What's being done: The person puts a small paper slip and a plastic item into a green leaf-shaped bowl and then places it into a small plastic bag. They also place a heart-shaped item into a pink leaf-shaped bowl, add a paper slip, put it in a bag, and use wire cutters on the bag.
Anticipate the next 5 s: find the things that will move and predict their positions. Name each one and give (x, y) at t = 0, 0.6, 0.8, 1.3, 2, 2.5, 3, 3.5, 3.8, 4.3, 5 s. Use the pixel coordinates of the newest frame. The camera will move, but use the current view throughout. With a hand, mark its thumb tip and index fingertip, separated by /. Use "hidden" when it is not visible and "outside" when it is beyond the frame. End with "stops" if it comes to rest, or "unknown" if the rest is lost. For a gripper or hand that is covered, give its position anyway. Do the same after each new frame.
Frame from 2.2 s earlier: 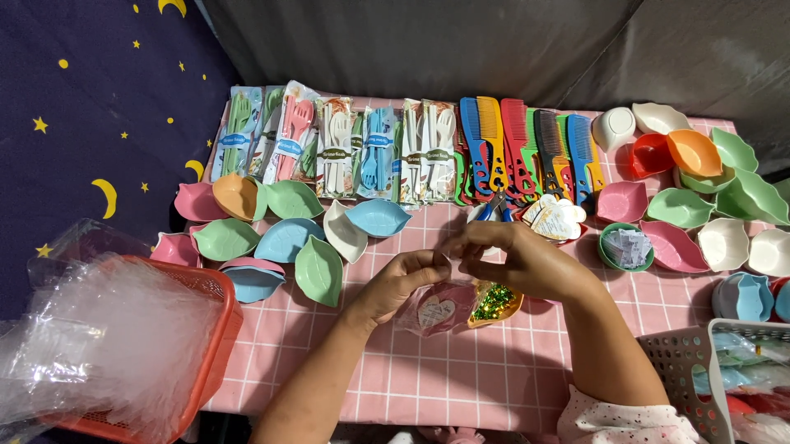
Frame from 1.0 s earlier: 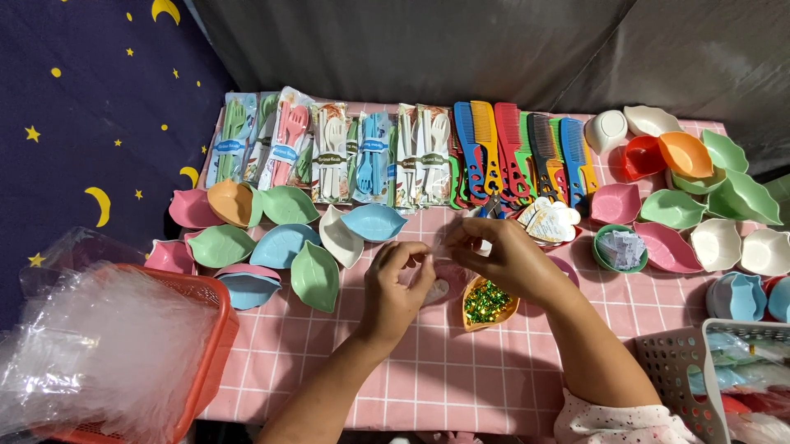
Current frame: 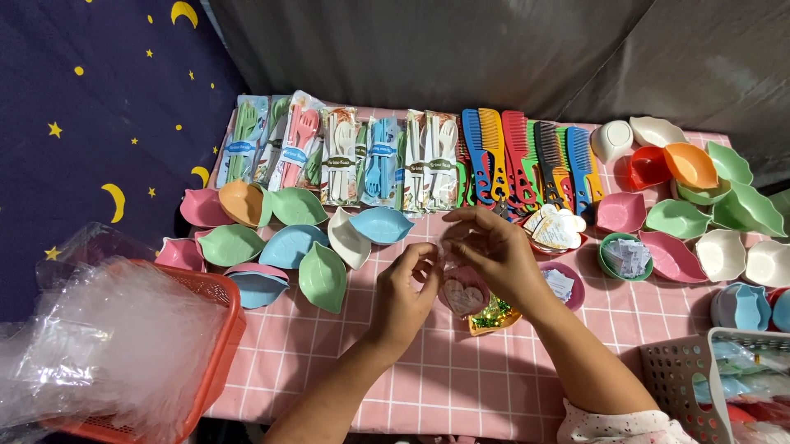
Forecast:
pink leaf bowl with heart tag in clear bag: (463, 291) (449, 280) (441, 289) (437, 293) (428, 296) (425, 279) (433, 292) (429, 286) (435, 293) (445, 275) (422, 299)
left hand: (437, 266)/(438, 256) (427, 259)/(428, 258) (419, 251)/(420, 254) (427, 255)/(428, 244) (424, 261)/(420, 245) (416, 251)/(417, 247) (424, 257)/(424, 251) (425, 256)/(424, 255) (426, 262)/(429, 260) (425, 265)/(437, 249) (438, 259)/(448, 257)
right hand: (451, 245)/(444, 218) (439, 250)/(438, 216) (438, 251)/(435, 245) (431, 247)/(426, 245) (431, 250)/(417, 242) (433, 254)/(432, 244) (429, 254)/(422, 246) (430, 256)/(427, 248) (438, 256)/(437, 250) (438, 253)/(439, 244) (437, 255)/(438, 252)

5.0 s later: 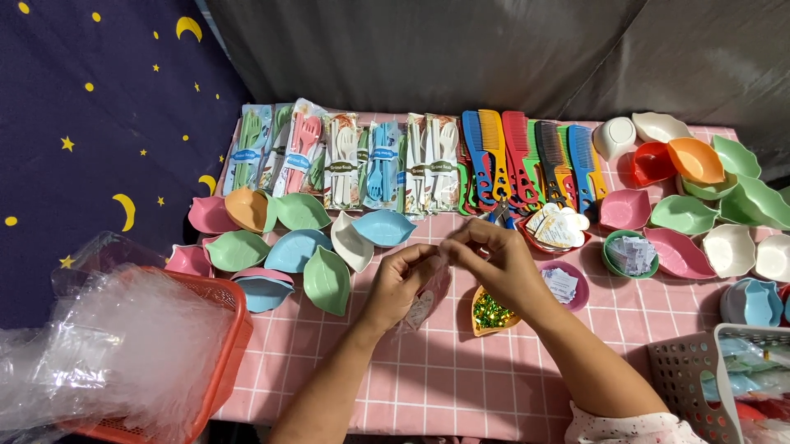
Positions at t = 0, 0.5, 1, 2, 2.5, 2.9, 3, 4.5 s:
pink leaf bowl with heart tag in clear bag: (423, 300) (434, 299) (432, 291) (452, 284) (446, 295) (458, 304) stops
left hand: (439, 260)/(449, 258) (451, 272)/(454, 272) (412, 243)/(419, 246) (423, 247)/(428, 246) (425, 248)/(430, 249) (440, 257)/(444, 261) stops
right hand: (436, 256)/(438, 253) (441, 255)/(449, 262) (451, 243)/(453, 233) (440, 314)/(461, 252) (462, 284)/(451, 256) (450, 295)/(445, 272) (450, 292)/(446, 273) (435, 302)/(446, 282)

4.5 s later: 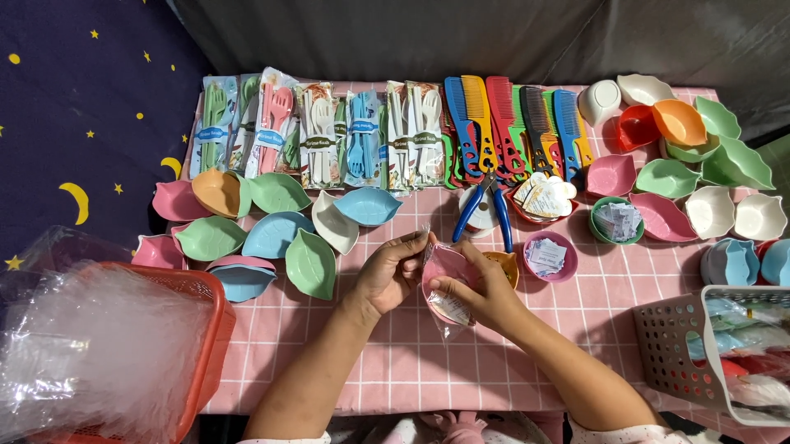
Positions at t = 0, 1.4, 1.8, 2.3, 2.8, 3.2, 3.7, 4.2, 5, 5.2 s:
pink leaf bowl with heart tag in clear bag: (449, 285) (416, 253) (411, 285) (417, 294) (418, 270) (407, 272) (411, 280) (420, 277) (423, 271) (426, 267)
green metallic twist tie: hidden hidden (495, 272) (478, 265) (456, 256) (434, 247) (429, 238) (420, 242) hidden hidden
left hand: (427, 236)/(434, 238) (399, 226)/(406, 230) (424, 262)/(427, 264) (448, 279)/(450, 281) (447, 262)/(450, 265) (421, 246)/(426, 251) (412, 241)/(417, 246) (410, 238)/(416, 239) (420, 244)/(422, 236) (417, 241)/(419, 234)
right hand: (426, 282)/(435, 260) (476, 279)/(472, 275) (483, 278)/(484, 269) (483, 269)/(477, 264) (458, 265)/(457, 256) (452, 250)/(444, 249) (443, 233)/(440, 236) (430, 243)/(428, 245) (429, 243)/(429, 243) (428, 236)/(431, 234)

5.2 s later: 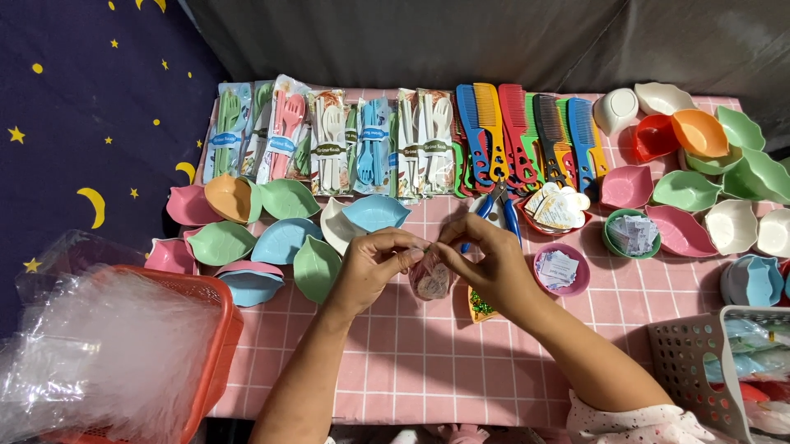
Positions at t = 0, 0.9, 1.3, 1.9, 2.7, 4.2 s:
pink leaf bowl with heart tag in clear bag: (432, 277) (423, 277) (419, 259) (418, 257) (421, 266) (430, 259)
left hand: (424, 251)/(426, 244) (421, 252)/(416, 234) (418, 242)/(409, 240) (423, 246)/(425, 239) (425, 243)/(424, 233) (413, 237)/(412, 242)

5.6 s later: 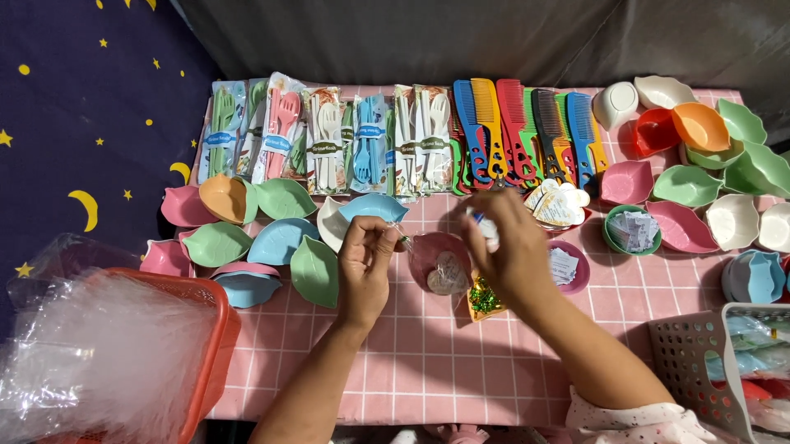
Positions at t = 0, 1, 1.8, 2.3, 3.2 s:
pink leaf bowl with heart tag in clear bag: (439, 264) (421, 271) (416, 283) stops
blue-handled wire cutters: hidden (490, 210) (457, 266) stops
right hand: (459, 220)/(465, 211) (473, 239)/(514, 205) (467, 293)/(464, 247) stops

